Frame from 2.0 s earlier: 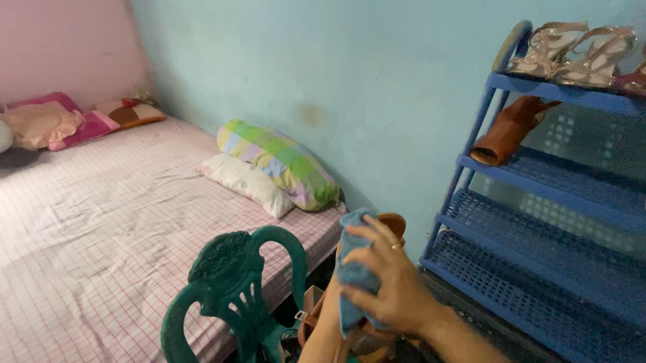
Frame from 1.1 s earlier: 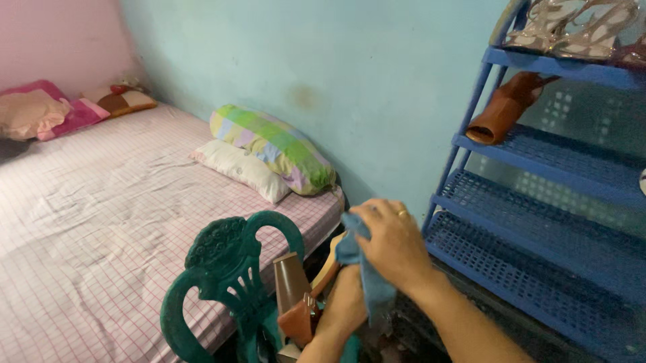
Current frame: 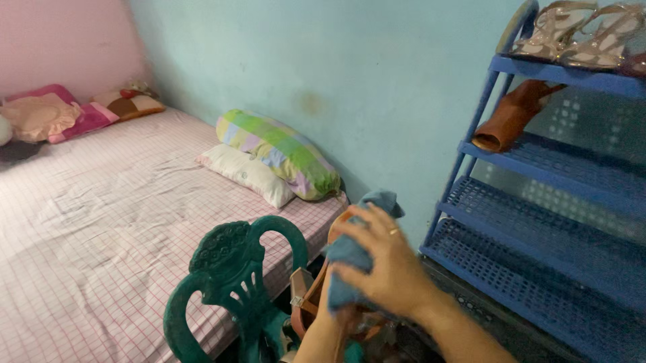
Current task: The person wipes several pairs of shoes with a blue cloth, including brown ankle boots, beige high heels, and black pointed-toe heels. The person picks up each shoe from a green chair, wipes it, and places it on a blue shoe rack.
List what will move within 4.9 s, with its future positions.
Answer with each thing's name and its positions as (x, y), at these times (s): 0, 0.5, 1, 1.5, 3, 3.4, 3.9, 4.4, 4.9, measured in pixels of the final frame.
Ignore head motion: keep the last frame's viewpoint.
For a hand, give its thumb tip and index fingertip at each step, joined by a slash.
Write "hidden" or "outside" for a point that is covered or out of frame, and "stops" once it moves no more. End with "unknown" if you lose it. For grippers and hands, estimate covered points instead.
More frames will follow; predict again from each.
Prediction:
blue cloth: (355, 250) (419, 215) (401, 229) (398, 248) (481, 281) (453, 248) (459, 268) outside (385, 338)
brown open-toe ankle boot: (328, 277) (360, 266) (366, 276) (405, 313) (431, 255) (418, 273) (405, 286) (409, 298) (386, 293)
left hand: (343, 252)/(355, 239) (351, 255)/(352, 231) (357, 257)/(368, 239) (379, 251)/(411, 244) (418, 248)/(438, 238) (406, 258)/(431, 245) (402, 261)/(427, 263) (417, 303)/(427, 287) (399, 318)/(411, 305)
right hand: (347, 256)/(350, 222) (419, 198)/(423, 179) (402, 221)/(401, 188) (390, 249)/(400, 209) (476, 285)/(481, 247) (453, 255)/(462, 213) (461, 257)/(474, 238) (452, 325)/(458, 304) (379, 328)/(390, 304)

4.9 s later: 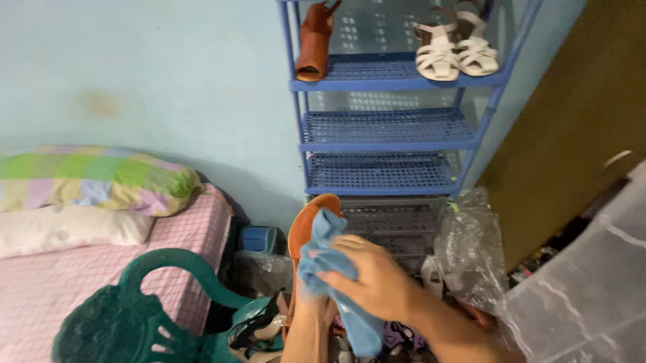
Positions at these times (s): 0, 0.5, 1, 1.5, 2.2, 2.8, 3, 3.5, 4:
blue cloth: (333, 272) (323, 290) (321, 244) (318, 265) (346, 232) (365, 208) (282, 261) (370, 240) (319, 303)
brown open-toe ankle boot: (308, 237) (298, 240) (303, 260) (277, 290) (316, 269) (308, 252) (271, 190) (254, 251) (232, 266)
left hand: (328, 248)/(330, 232) (293, 252)/(315, 238) (302, 247)/(318, 227) (369, 253)/(360, 219) (321, 265)/(331, 253) (288, 244)/(314, 221) (288, 242)/(297, 209) (271, 257)/(282, 231) (296, 262)/(305, 239)
right hand: (325, 270)/(320, 245) (337, 324)/(314, 300) (315, 237)/(307, 204) (320, 288)/(299, 248) (346, 231)/(331, 184) (368, 188)/(372, 134) (287, 276)/(263, 223) (311, 245)/(296, 193) (324, 298)/(300, 258)

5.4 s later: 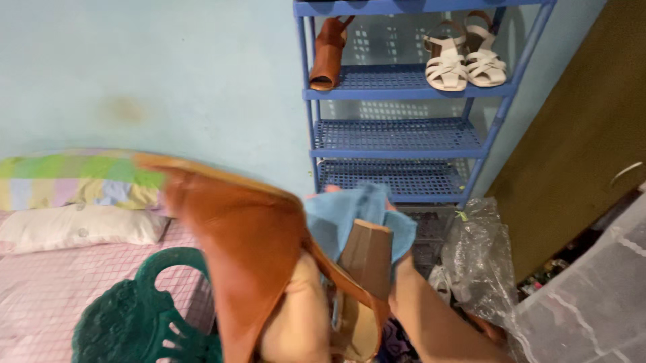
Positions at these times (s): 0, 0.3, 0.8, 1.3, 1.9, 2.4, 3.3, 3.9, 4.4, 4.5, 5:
blue cloth: (355, 214) (360, 235) (385, 268) (424, 241) (449, 202) (404, 191) (372, 131) (372, 132) (382, 140) (381, 138) (341, 191)
brown open-toe ankle boot: (252, 257) (268, 253) (333, 244) (376, 202) (392, 147) (388, 115) (381, 58) (365, 59) (363, 59) (358, 60) (358, 60)
left hand: (286, 267)/(296, 251) (288, 255)/(298, 242) (326, 220)/(334, 212) (413, 173)/(408, 168) (412, 172)/(419, 169) (391, 76)/(388, 85) (382, 88)/(360, 61) (354, 97)/(347, 92) (363, 99)/(349, 94) (367, 101)/(353, 104) (322, 169)/(325, 177)
right hand: (372, 200)/(336, 193) (380, 221)/(347, 220) (389, 241)/(351, 240) (438, 221)/(415, 227) (436, 156)/(423, 156) (418, 149)/(407, 150) (389, 99)/(380, 101) (364, 97)/(359, 106) (379, 102)/(373, 110) (380, 102)/(374, 110) (338, 159)/(330, 171)

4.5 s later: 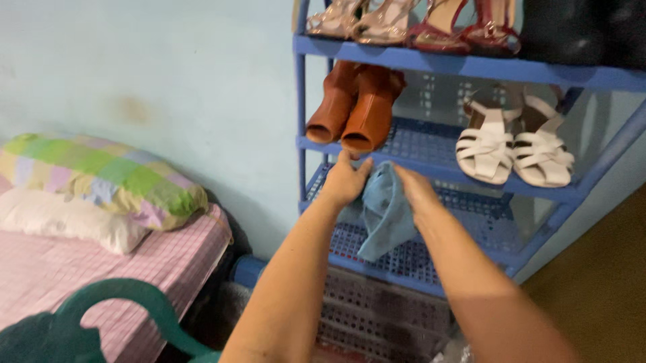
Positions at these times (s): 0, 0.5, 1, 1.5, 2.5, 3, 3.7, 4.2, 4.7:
blue cloth: (384, 210) (309, 274) (208, 360) outside outside outside outside (187, 344) (251, 344)
left hand: (372, 162)/(357, 159) (284, 246)/(290, 253) (224, 329)/(219, 319) outside outside outside outside outside outside
right hand: (392, 165)/(382, 173) (319, 227)/(307, 238) (257, 331)/(251, 344) outside outside outside outside/(255, 309) (159, 322)/(195, 281) (248, 316)/(266, 279)

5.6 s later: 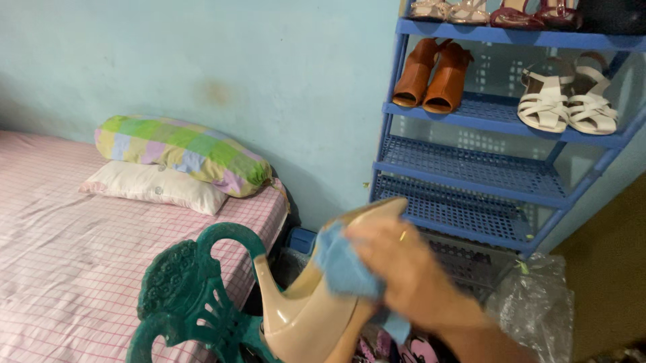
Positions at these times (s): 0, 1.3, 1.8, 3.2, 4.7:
blue cloth: (349, 267) (340, 269) (449, 197) (373, 281) (388, 259)
beige high heel: (323, 292) (309, 281) (320, 265) (306, 178) (327, 211)
left hand: (373, 253)/(377, 227) (385, 249)/(387, 223) (373, 253)/(391, 220) (240, 237)/(277, 173) (243, 198)/(265, 156)
right hand: (371, 261)/(350, 236) (362, 271)/(335, 254) (428, 207)/(440, 179) (376, 281)/(386, 235) (405, 214)/(373, 207)

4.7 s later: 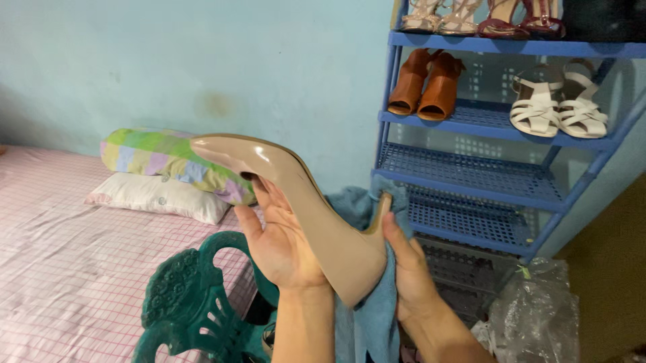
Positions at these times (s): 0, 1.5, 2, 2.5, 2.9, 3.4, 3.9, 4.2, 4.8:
blue cloth: (376, 262) (380, 205) (356, 258) (350, 261) (384, 163) (423, 169) (414, 229) (404, 278) (452, 253)
beige high heel: (313, 217) (274, 217) (313, 211) (325, 213) (352, 244) (370, 239) (368, 223) (373, 212) (421, 185)
left hand: (232, 206)/(251, 165) (291, 217)/(274, 199) (276, 218)/(309, 194) (295, 225)/(336, 200) (313, 234)/(346, 209) (328, 244)/(371, 232) (332, 226)/(353, 205) (343, 214)/(356, 192) (414, 193)/(415, 182)
right hand: (390, 218)/(361, 212) (385, 202)/(377, 179) (365, 248)/(356, 218) (355, 275)/(353, 209) (397, 169)/(402, 133) (442, 183)/(409, 174) (421, 252)/(386, 228) (409, 289)/(392, 261) (424, 256)/(442, 234)

